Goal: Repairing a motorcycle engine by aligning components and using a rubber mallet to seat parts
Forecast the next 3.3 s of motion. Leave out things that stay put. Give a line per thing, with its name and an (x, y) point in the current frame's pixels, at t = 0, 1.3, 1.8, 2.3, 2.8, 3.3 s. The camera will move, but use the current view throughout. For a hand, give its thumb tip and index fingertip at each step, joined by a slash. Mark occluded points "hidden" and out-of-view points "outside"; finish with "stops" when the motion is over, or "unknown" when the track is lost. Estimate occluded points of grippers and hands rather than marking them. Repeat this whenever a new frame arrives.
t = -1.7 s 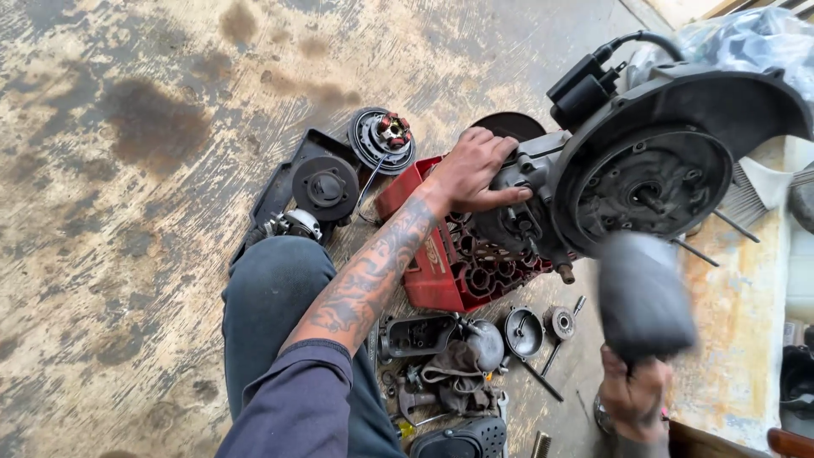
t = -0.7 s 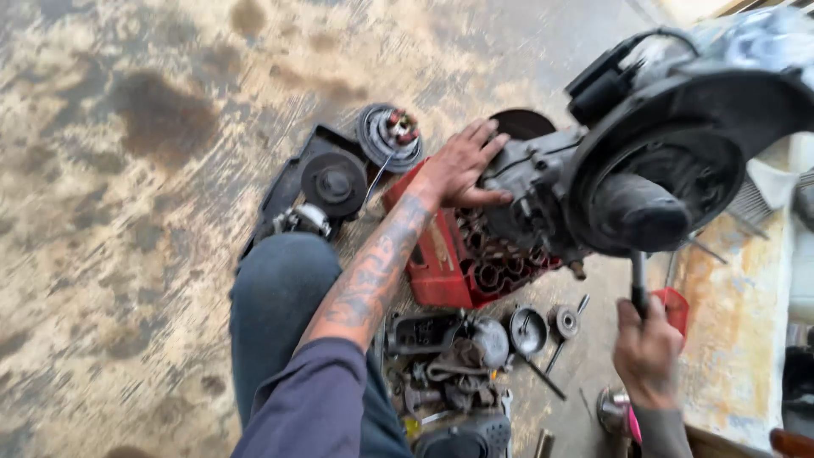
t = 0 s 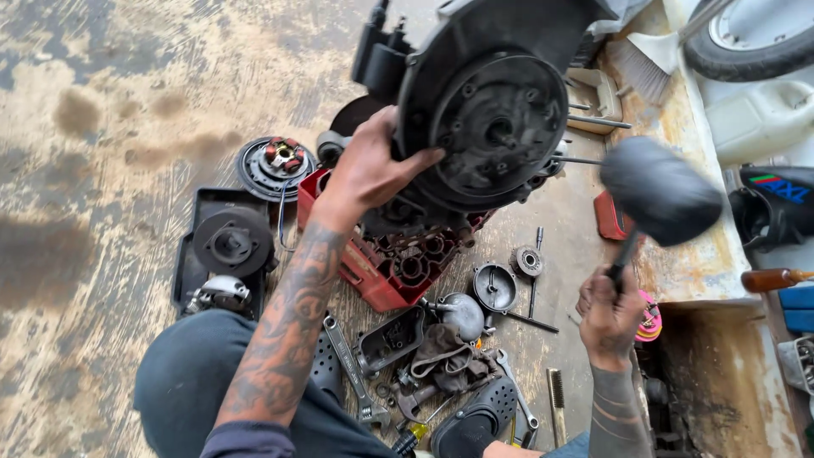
black rubber mallet: (655, 201) (747, 318) (555, 259) (528, 238) (636, 115) (639, 100)
motorcycle engine with round housing: (483, 121) (498, 128) (516, 128) (513, 131) (506, 123) (490, 133)
left hand: (447, 160)/(421, 129) (457, 165)/(436, 137) (441, 169)/(443, 119) (446, 169)/(447, 114) (442, 167)/(442, 122) (443, 168)/(431, 116)
right hand: (610, 270)/(592, 291) (632, 339)/(611, 327) (617, 305)/(601, 288) (531, 293)/(533, 299) (596, 212)/(586, 235) (607, 197)/(594, 231)

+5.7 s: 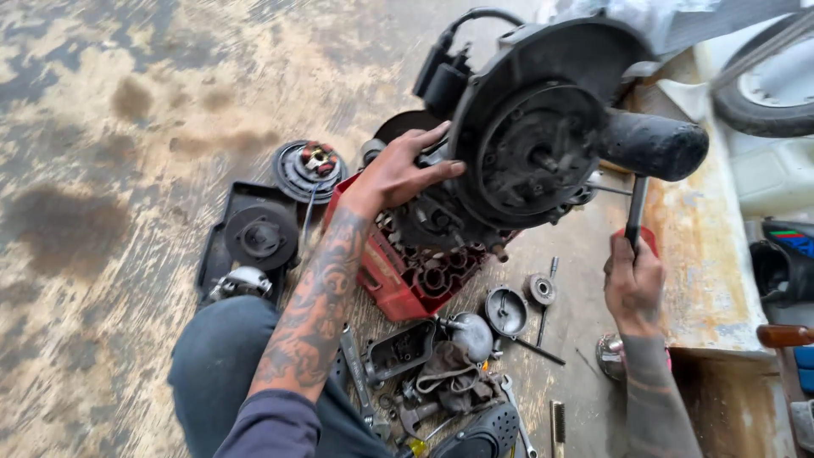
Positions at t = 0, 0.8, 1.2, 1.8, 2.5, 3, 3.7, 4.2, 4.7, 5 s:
black rubber mallet: (649, 153) (719, 361) (664, 226) (671, 335) (513, 245) (575, 201) (730, 322) (615, 372) (611, 389) (608, 400)
motorcycle engine with round housing: (524, 146) (524, 143) (520, 141) (527, 147) (514, 146) (510, 139) (508, 133) (534, 160) (527, 143) (514, 143)
left hand: (464, 173)/(448, 125) (463, 170)/(445, 122) (457, 173)/(442, 123) (465, 170)/(447, 122) (456, 164)/(442, 116) (450, 165)/(440, 120) (454, 161)/(436, 111) (481, 183)/(477, 174) (499, 216)/(503, 206) (493, 195)/(487, 190)
right hand: (626, 242)/(612, 259) (610, 348)/(592, 329) (619, 285)/(606, 296) (562, 296)/(575, 299) (549, 292)/(555, 294) (574, 284)/(569, 273) (663, 334)/(630, 339) (583, 450)/outside outside outside

